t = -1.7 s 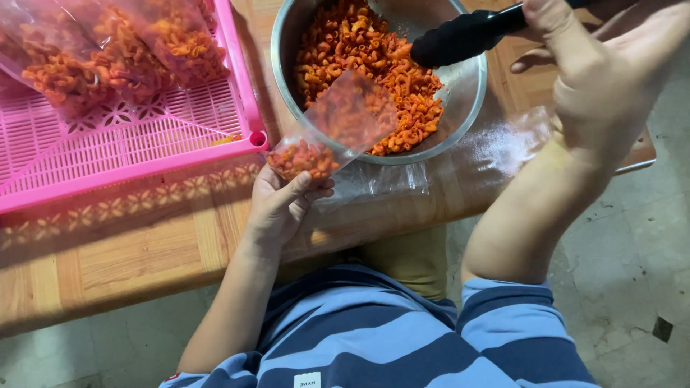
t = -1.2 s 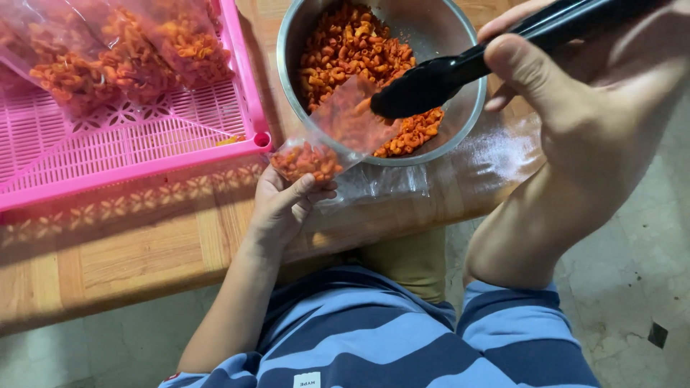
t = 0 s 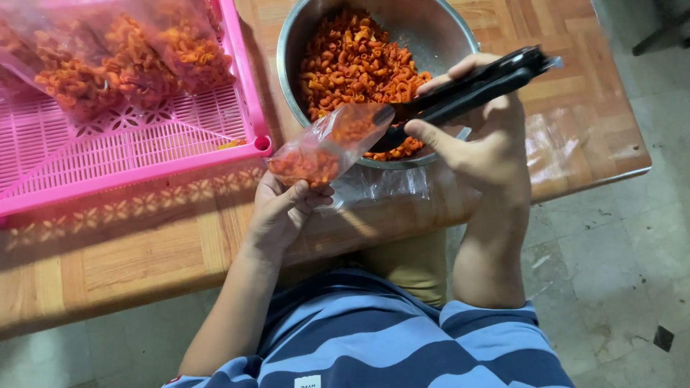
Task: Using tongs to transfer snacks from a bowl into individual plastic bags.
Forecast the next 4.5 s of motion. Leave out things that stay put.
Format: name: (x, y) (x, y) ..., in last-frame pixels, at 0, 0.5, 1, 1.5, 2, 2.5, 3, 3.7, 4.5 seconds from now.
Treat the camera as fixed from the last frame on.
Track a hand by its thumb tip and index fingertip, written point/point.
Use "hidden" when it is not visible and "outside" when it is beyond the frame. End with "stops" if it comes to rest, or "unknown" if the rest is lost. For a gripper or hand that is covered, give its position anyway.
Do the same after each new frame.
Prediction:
black tongs: (453, 94) (429, 101) (422, 105) (460, 65) (437, 70) (466, 55) (520, 34) (484, 72) (431, 47)
clear plastic bag of orange snacks: (326, 148) (326, 147) (326, 147) (326, 147) (325, 146) (325, 144) (325, 140) (317, 150) (315, 139)
right hand: (407, 126)/(450, 78) (391, 125)/(428, 79) (387, 122)/(422, 81) (420, 73)/(470, 44) (401, 85)/(439, 55) (430, 59)/(474, 35) (513, 20)/outside (441, 100)/(505, 27) (400, 56)/(439, 28)

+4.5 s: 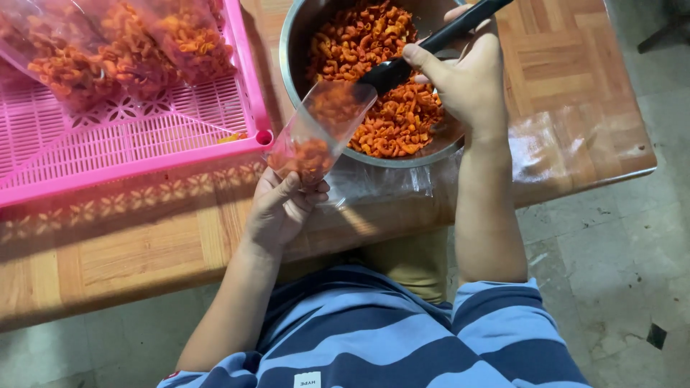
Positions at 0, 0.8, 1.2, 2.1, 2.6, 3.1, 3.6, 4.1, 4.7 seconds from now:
black tongs: (440, 41) (461, 36) (509, 13) (532, 43) (451, 117) (436, 126) stops
clear plastic bag of orange snacks: (318, 134) (323, 128) (324, 130) (315, 138) (304, 140) (288, 147) (330, 186) (347, 237) (316, 175)
left hand: (296, 177)/(310, 154) (302, 173)/(311, 152) (304, 173)/(313, 150) (297, 177)/(308, 152) (276, 172)/(296, 153) (269, 175)/(292, 151) (301, 197)/(316, 176) (325, 223)/(337, 202) (312, 189)/(315, 163)
right hand: (408, 49)/(449, 21) (440, 33)/(493, 12) outside (547, 56)/outside (421, 121)/(473, 104) (435, 170)/(479, 120) (448, 222)/(460, 208) (416, 239)/(404, 232) (382, 214)/(407, 147)

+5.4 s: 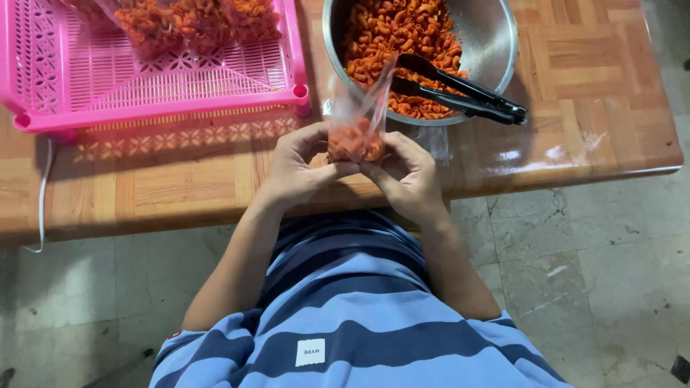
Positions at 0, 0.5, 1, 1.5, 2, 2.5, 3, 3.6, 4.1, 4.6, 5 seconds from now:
clear plastic bag of orange snacks: (358, 121) (166, 56) (62, 32) outside stops
clear plastic bag: hidden hidden hidden hidden (387, 142) (387, 142) (387, 142) (386, 142) (386, 142) (385, 147) (372, 165)
left hand: (368, 169)/(356, 127) (222, 82)/(207, 60) (84, 19)/(72, 15) (73, 23)/(24, 3) (354, 165)/(358, 139) (361, 146)/(359, 147) (339, 140)/(358, 131) (351, 137)/(353, 133) (376, 182)/(366, 123) (347, 139)/(348, 129) (345, 138)/(341, 133)
right hand: (354, 164)/(362, 147) (336, 175)/(345, 142) (336, 179)/(341, 155) (347, 172)/(349, 157) (403, 148)/(421, 151) (419, 138)/(428, 140) (420, 135)/(435, 133) (415, 144)/(436, 128) (423, 151)/(430, 153) (429, 151)/(428, 150) (406, 170)/(410, 153)

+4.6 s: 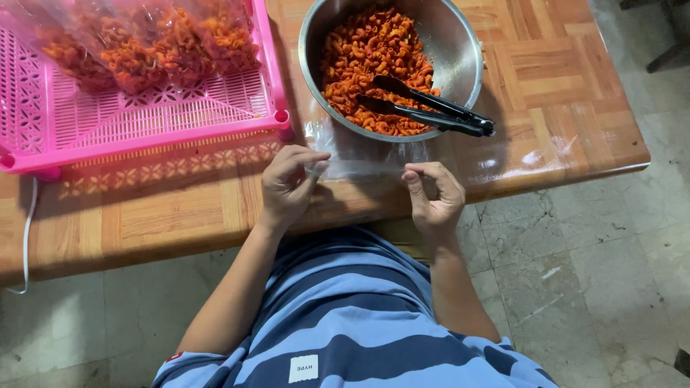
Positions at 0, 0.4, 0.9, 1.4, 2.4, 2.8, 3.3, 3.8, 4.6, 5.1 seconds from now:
clear plastic bag: (364, 169) (353, 188) (367, 215) (369, 209) (358, 211) (361, 214) (362, 214) (358, 207) (347, 201) (346, 190)
left hand: (328, 164)/(329, 155) (325, 164)/(321, 160) (358, 196)/(354, 176) (350, 185)/(350, 167) (363, 218)/(358, 206) (351, 219)/(354, 213) (354, 216)/(355, 213) (335, 214)/(341, 209) (317, 206)/(318, 188) (294, 168)/(295, 160)
right hand: (406, 171)/(406, 170) (386, 190)/(389, 174) (377, 193)/(375, 192) (383, 188)/(379, 184) (372, 211)/(373, 205) (376, 208)/(380, 200) (377, 211)/(373, 204) (378, 217)/(378, 209) (396, 205)/(392, 200) (402, 209)/(404, 176)

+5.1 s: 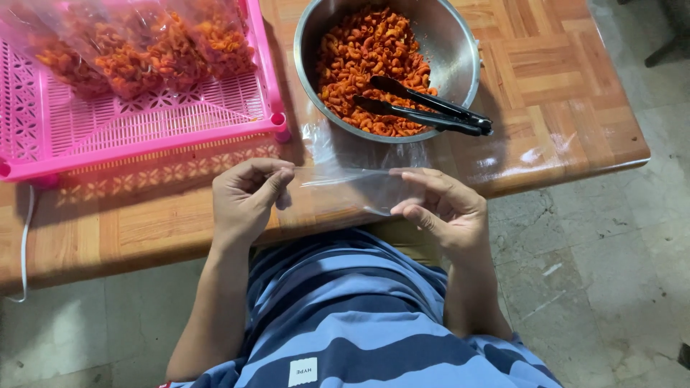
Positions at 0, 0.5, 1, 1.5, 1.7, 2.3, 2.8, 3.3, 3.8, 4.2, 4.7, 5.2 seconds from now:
black tongs: (427, 109) (427, 109) (427, 109) (427, 109) (427, 109) (427, 109) (427, 109) (433, 91) (396, 23) outside outside outside
clear plastic bag: (345, 191) (343, 177) (346, 176) (364, 174) (357, 163) (361, 120) (308, 58) (313, 29) (330, 5) outside outside outside
left hand: (292, 169)/(293, 161) (300, 173)/(292, 141) (295, 176)/(282, 145) (352, 164)/(351, 129) (344, 161)/(346, 133) (346, 133)/(342, 100) (312, 92)/(304, 44) (315, 62)/(299, 17) (323, 41)/outside (329, 36)/outside (328, 33)/outside (324, 35)/outside
right hand: (401, 208)/(403, 175) (411, 203)/(414, 162) (407, 201)/(412, 160) (378, 210)/(384, 160) (410, 186)/(410, 155) (376, 138)/(416, 56) (472, 73)/(491, 63) (436, 80)/(455, 61) (371, 16)/outside outside outside outside

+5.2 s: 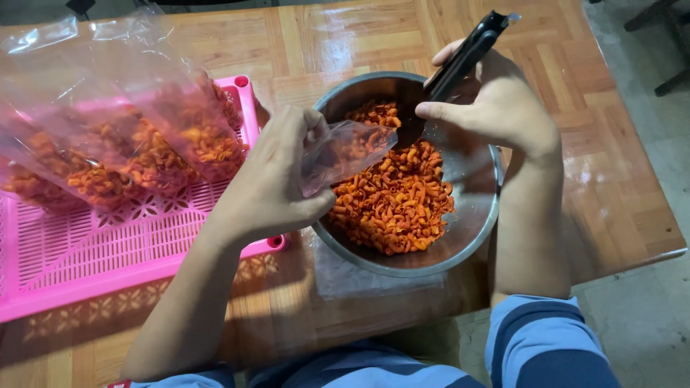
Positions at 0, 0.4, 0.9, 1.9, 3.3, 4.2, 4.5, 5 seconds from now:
black tongs: (450, 80) (441, 91) (450, 84) (495, 62) (436, 93) (434, 94) (436, 94) (449, 84)
right hand: (419, 111)/(438, 67) (416, 117)/(430, 85) (424, 110)/(442, 78) (459, 82)/(486, 43) (416, 118)/(428, 84) (415, 120)/(425, 86) (415, 119)/(427, 88) (423, 108)/(440, 80)

